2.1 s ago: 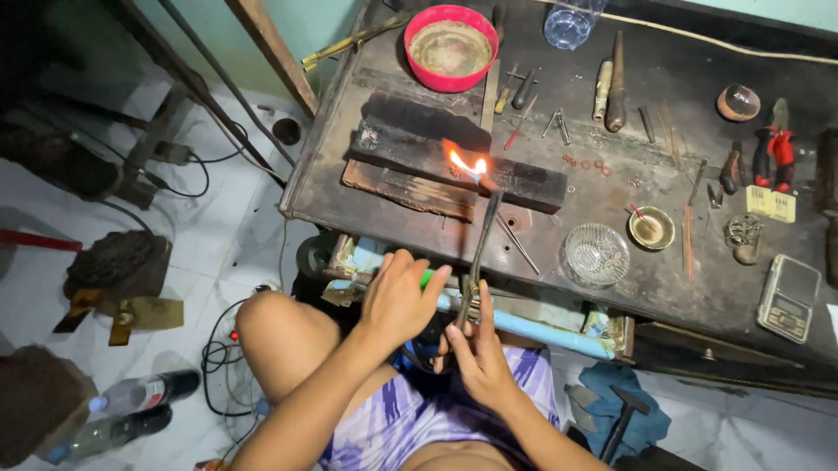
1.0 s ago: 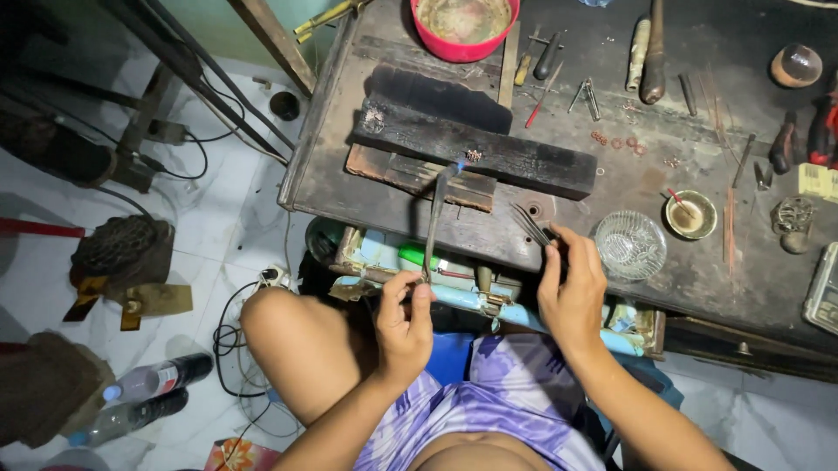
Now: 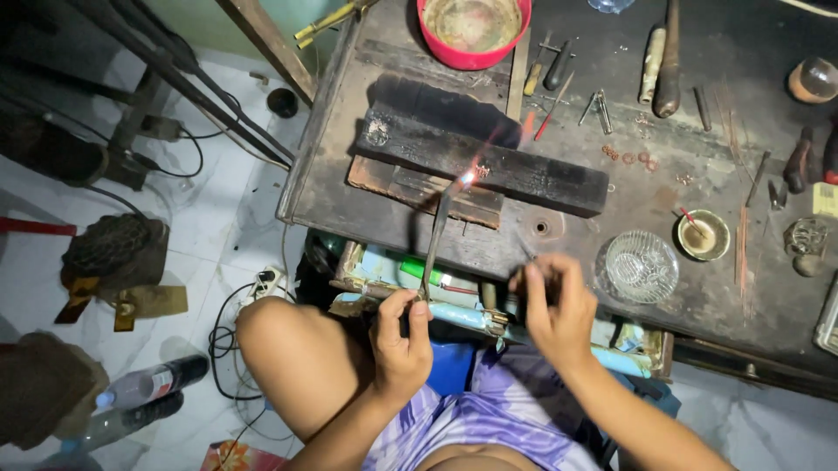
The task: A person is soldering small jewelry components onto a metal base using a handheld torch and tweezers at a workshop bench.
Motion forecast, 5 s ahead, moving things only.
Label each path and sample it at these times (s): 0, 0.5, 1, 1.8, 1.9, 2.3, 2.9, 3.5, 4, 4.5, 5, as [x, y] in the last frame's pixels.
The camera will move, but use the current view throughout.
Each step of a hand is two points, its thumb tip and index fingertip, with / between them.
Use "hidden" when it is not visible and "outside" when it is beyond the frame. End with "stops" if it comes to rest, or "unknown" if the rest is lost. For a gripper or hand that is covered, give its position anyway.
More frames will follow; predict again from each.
metal tweezers: [532, 260] [530, 227] [529, 192] [528, 195] stops
light blue drawer: [487, 317] [486, 338] stops
right hand: [529, 270]/[536, 263] [511, 343]/[517, 330] [540, 206]/[537, 200] stops

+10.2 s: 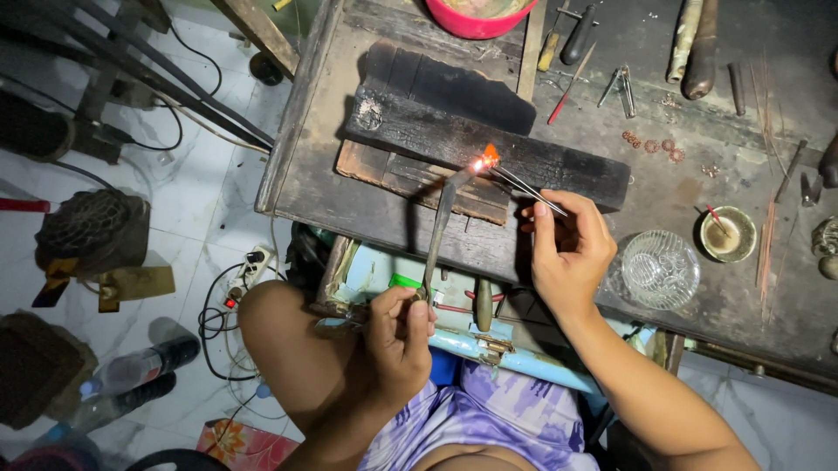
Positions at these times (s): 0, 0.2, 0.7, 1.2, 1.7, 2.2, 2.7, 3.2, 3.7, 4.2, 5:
handheld gas torch: [429, 268] [430, 267] [428, 262] [422, 257] [423, 256] [419, 270] [420, 270] [421, 268] [419, 268] [131, 141] hidden
metal tweezers: [530, 192] [530, 192] [530, 198] [537, 278] [552, 291] [553, 291] [554, 291] [555, 290] [553, 291] [556, 288] [558, 297]
left hand: [424, 310]/[416, 293] [424, 310]/[416, 290] [423, 304]/[417, 285] [417, 302]/[411, 282] [418, 301]/[412, 280] [412, 318]/[405, 297] [414, 317]/[408, 297] [414, 314]/[408, 294] [413, 312]/[407, 292] [108, 136]/[91, 133] [274, 81]/[268, 66]
right hand: [541, 207]/[546, 196] [540, 206]/[545, 196] [540, 212]/[545, 201] [542, 291]/[548, 278] [561, 310]/[569, 299] [561, 308]/[569, 297] [561, 308]/[567, 296] [562, 308]/[568, 296] [560, 307]/[566, 295] [562, 306]/[568, 293] [558, 305]/[564, 305]

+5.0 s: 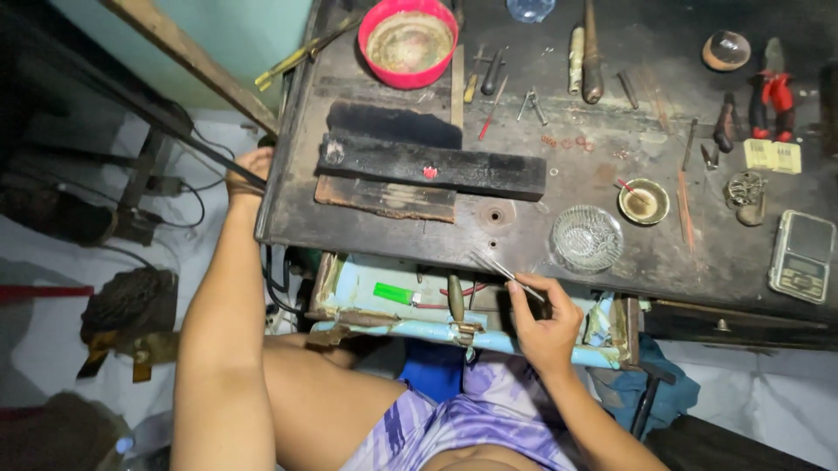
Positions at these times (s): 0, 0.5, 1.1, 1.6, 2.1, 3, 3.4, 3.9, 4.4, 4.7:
metal tweezers: [511, 276] [433, 273] [357, 223] [357, 214] [350, 211] [388, 154] [399, 158] stops
left hand: [277, 155]/[272, 144] [388, 301]/[400, 269] [366, 225]/[391, 220] [369, 225]/[393, 220] [364, 230]/[379, 217] [383, 157]/[389, 150] [393, 161]/[398, 155] [392, 162]/[398, 156] stops
right hand: [513, 283]/[516, 282] [433, 281]/[445, 291] [318, 469]/[332, 463] unknown

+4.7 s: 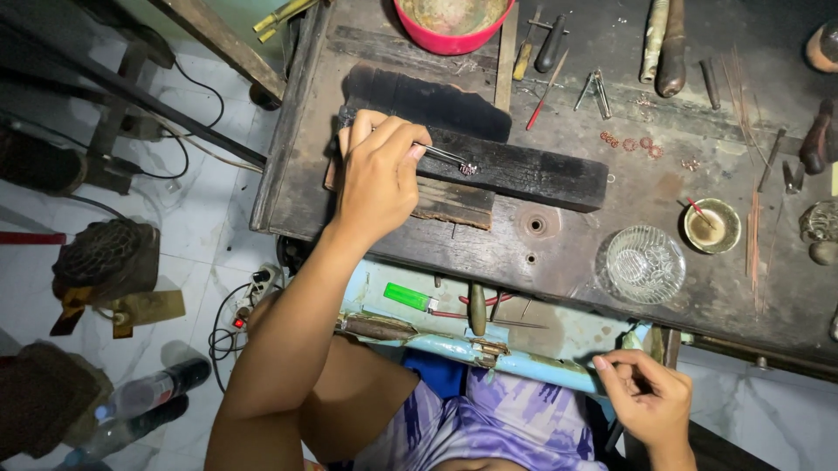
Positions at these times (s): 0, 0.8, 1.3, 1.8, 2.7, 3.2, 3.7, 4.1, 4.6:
metal tweezers: [429, 149] [429, 150] [429, 151] [428, 150] [417, 139] [403, 149] [398, 149] [417, 164] [416, 152]
left hand: [417, 153]/[427, 148] [417, 153]/[427, 148] [417, 153]/[427, 149] [419, 155]/[427, 150] [397, 155]/[402, 142] [389, 150]/[398, 146] [384, 153]/[393, 148] [400, 172]/[409, 155] [403, 159]/[414, 150]
right hand: [600, 362]/[606, 361] [601, 364]/[607, 363] [600, 363]/[606, 361] [601, 362]/[607, 361] [470, 390]/[472, 355] unknown

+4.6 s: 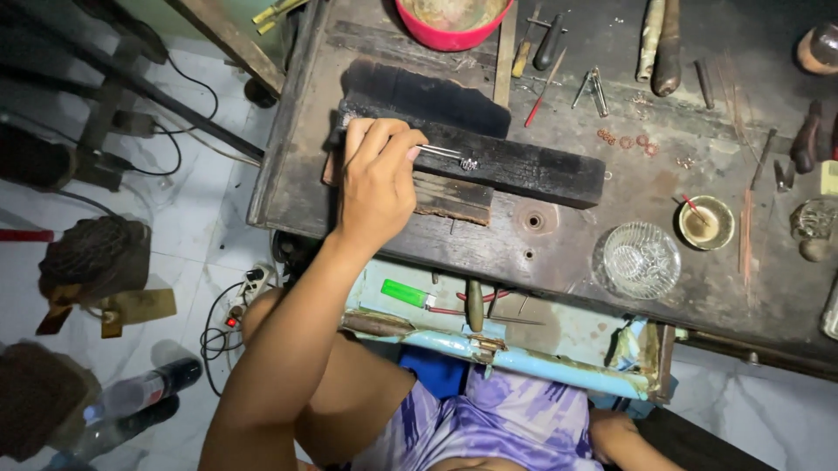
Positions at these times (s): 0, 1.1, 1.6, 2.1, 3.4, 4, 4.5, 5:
metal tweezers: [428, 149] [438, 156] [435, 154] [435, 153] [435, 151] [475, 269] stops
ribbed clear glass bowl: [640, 260] [640, 260] [638, 267] [575, 265] [531, 247] stops
left hand: [414, 156]/[426, 147] [424, 158]/[435, 151] [424, 156]/[433, 152] [421, 156]/[432, 149] [422, 148]/[436, 150] [485, 262]/[486, 261] [492, 261]/[491, 264] [493, 261]/[490, 266]
right hand: [585, 435]/[591, 431] [621, 314]/[707, 266] [611, 294]/[685, 246] [557, 298]/[615, 233] [512, 278]/[556, 224] [505, 284]/[562, 228] stops

